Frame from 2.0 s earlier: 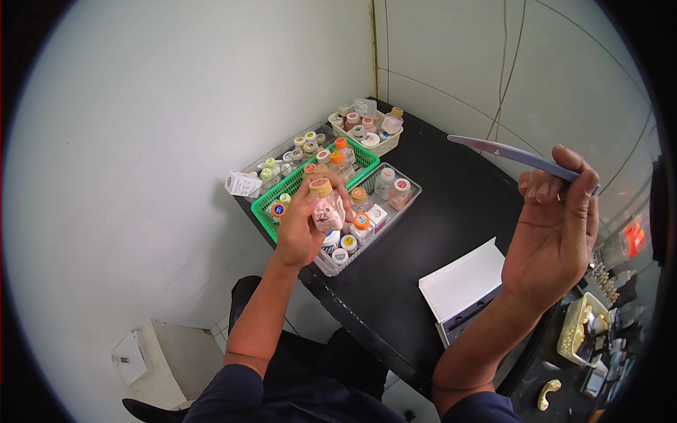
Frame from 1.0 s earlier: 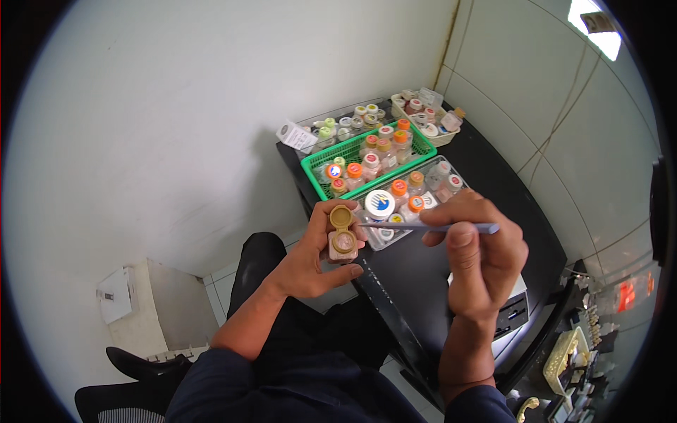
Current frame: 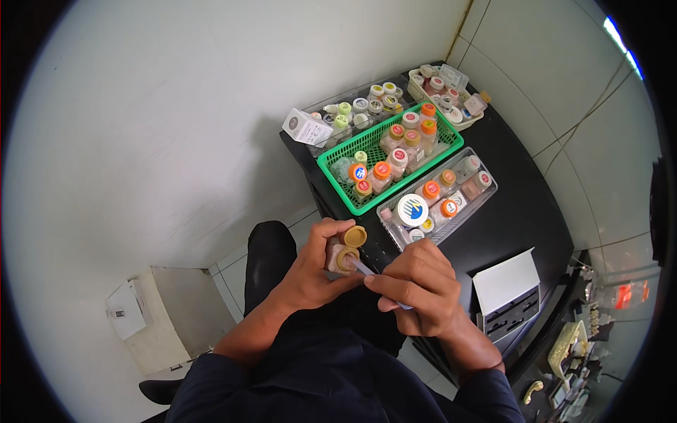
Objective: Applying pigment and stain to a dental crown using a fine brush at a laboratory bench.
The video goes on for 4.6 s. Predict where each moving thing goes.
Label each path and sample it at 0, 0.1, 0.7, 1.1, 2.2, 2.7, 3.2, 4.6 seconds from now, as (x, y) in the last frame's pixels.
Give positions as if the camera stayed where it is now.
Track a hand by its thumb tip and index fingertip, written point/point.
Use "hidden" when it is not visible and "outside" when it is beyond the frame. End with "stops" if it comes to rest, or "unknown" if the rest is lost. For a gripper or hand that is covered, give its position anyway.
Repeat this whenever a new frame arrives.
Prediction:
lavender plastic spatula: (377, 279) (367, 269) (373, 277) (371, 276) (368, 285) (373, 278) (372, 274) (378, 289)
left hand: (362, 277)/(350, 221) (358, 273)/(351, 218) (360, 276)/(356, 232) (365, 278)/(355, 243) (362, 273)/(354, 244) (363, 275)/(356, 244) (351, 276)/(343, 244) (356, 278)/(353, 246)
right hand: (371, 299)/(371, 280) (368, 292)/(365, 273) (361, 273)/(360, 262) (363, 275)/(360, 266) (355, 291)/(354, 277) (363, 280)/(358, 272) (366, 278)/(362, 269) (366, 297)/(365, 280)

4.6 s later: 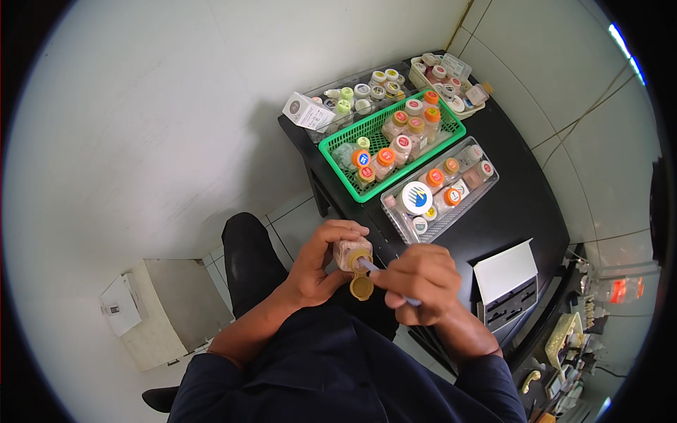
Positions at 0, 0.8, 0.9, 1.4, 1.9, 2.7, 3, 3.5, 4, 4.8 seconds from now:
lavender plastic spatula: (385, 279) (382, 272) (380, 275) (373, 270) (374, 278) (371, 273) (374, 270) (373, 263) (377, 261) (371, 271)
powder bottle with gold flip cap: (353, 255) (345, 254) (344, 255) (344, 251) (350, 253) (342, 246) (345, 242) (350, 245) (348, 251) (345, 246)
left hand: (358, 267)/(355, 234) (362, 271)/(350, 231) (363, 272)/(347, 231) (360, 268)/(347, 235) (362, 268)/(345, 230) (364, 258)/(333, 225) (362, 260)/(344, 223) (357, 261)/(359, 221) (365, 265)/(353, 228) (354, 258)/(351, 222)
right hand: (373, 287)/(372, 270) (369, 278)/(367, 264) (368, 276)/(367, 261) (367, 275)/(366, 266) (366, 290)/(363, 273) (359, 282)/(360, 270) (368, 285)/(366, 271) (372, 269)/(367, 259) (372, 269)/(363, 257) (368, 284)/(363, 265)

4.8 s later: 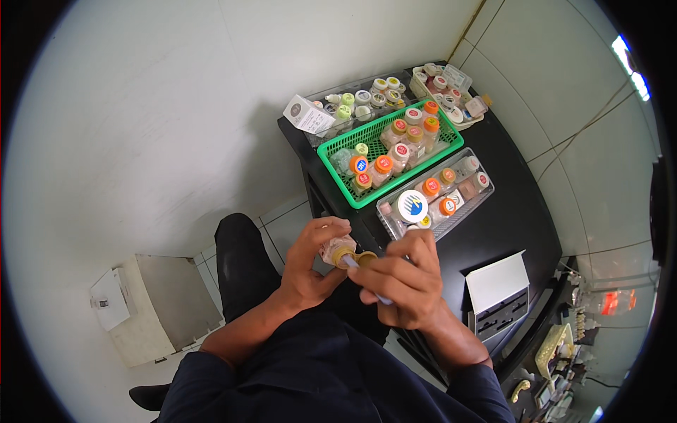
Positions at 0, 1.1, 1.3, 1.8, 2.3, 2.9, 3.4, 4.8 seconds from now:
powder bottle with gold flip cap: (338, 252) (336, 260) (336, 257) (338, 259) (341, 254) (341, 255) (339, 258) (343, 265)
left hand: (347, 264)/(346, 228) (354, 267)/(343, 240) (358, 276)/(342, 240) (358, 271)/(342, 237) (353, 270)/(345, 228) (355, 271)/(347, 227) (352, 271)/(345, 239) (361, 279)/(346, 248)

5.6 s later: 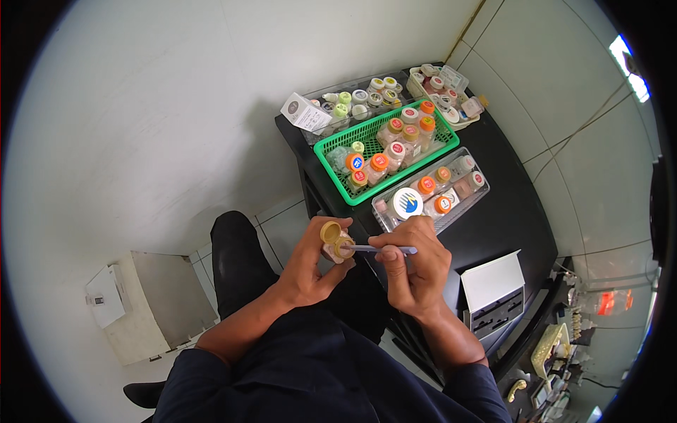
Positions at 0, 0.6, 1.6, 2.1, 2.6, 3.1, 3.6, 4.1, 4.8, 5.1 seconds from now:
lavender plastic spatula: (378, 250) (385, 242) (388, 250) (390, 251) (402, 231) (349, 280) (295, 268) (286, 266) stops
powder bottle with gold flip cap: (338, 245) (339, 244) (336, 245) (338, 246) (337, 246) (279, 213) (314, 190) (455, 152) (454, 161) (454, 165)
left hand: (348, 262)/(349, 223) (345, 258)/(348, 224) (347, 260)/(347, 227) (349, 259)/(347, 226) (348, 259)/(346, 226) (298, 223)/(278, 185) (319, 196)/(312, 155) (455, 163)/(453, 140) (460, 192)/(466, 162) (462, 181)/(473, 160)
right hand: (377, 248)/(376, 243) (396, 234)/(388, 231) (398, 258)/(394, 250) (398, 256)/(393, 251) (412, 217)/(404, 222) (338, 278)/(343, 276) (295, 276)/(302, 268) (288, 274)/(294, 266) stops

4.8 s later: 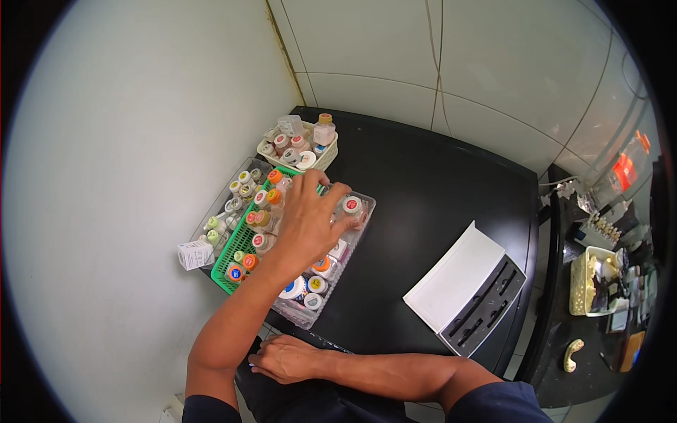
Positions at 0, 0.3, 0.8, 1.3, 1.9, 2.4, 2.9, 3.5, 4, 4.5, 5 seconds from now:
lavender plastic spatula: (252, 365) (253, 365) (261, 364) (281, 332) (284, 361) hidden hidden (258, 361) (272, 358) stops
clear pink-powder bottle with red label: (352, 214) (345, 210) (189, 320) (238, 352) (283, 357) (263, 349) stops
white screw cap with red sticker: (352, 204) (347, 203) (174, 303) (239, 345) (290, 355) (371, 315) (311, 340) stops
left hand: (355, 223)/(341, 192) (346, 214)/(341, 187) (173, 312)/(190, 293) (252, 346)/(238, 339) (308, 363)/(272, 339) (291, 354)/(254, 342) (282, 345)/(254, 330) (280, 350)/(244, 328) (285, 352)/(249, 334) (284, 351)/(250, 336) (277, 353)/(251, 332)
right hand: (255, 369)/(264, 363) (256, 371)/(264, 363) (263, 371)/(270, 362) (268, 344)/(269, 338) (286, 367)/(271, 355) (372, 324)/(369, 315) (306, 352)/(282, 343) (259, 372)/(247, 360) (265, 364)/(252, 356) (268, 364)/(255, 360) (265, 358)/(258, 356)

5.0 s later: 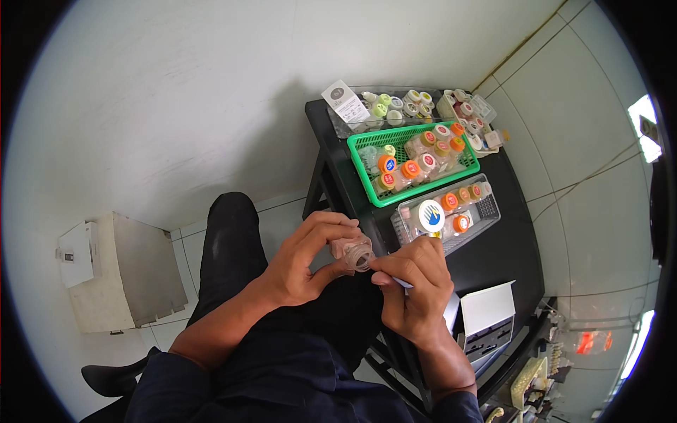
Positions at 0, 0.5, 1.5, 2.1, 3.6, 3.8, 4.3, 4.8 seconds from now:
lavender plastic spatula: (396, 279) (389, 283) (363, 288) (377, 293) (376, 282) (369, 285) (374, 292) (390, 271)
clear pink-powder bottle with red label: (352, 251) (354, 246) (336, 252) (330, 255) (330, 251) (325, 255) (329, 252) (333, 258)
left hand: (348, 266)/(356, 230) (344, 264)/(355, 229) (341, 265)/(353, 225) (341, 274)/(341, 234) (339, 259)/(341, 227) (333, 265)/(330, 233) (338, 264)/(334, 232) (343, 272)/(347, 231)
right hand: (372, 272)/(375, 266) (366, 276)/(373, 267) (345, 295)/(351, 278) (355, 287)/(358, 273) (358, 285)/(365, 272) (350, 292)/(356, 279) (352, 289)/(355, 277) (363, 274)/(369, 263)

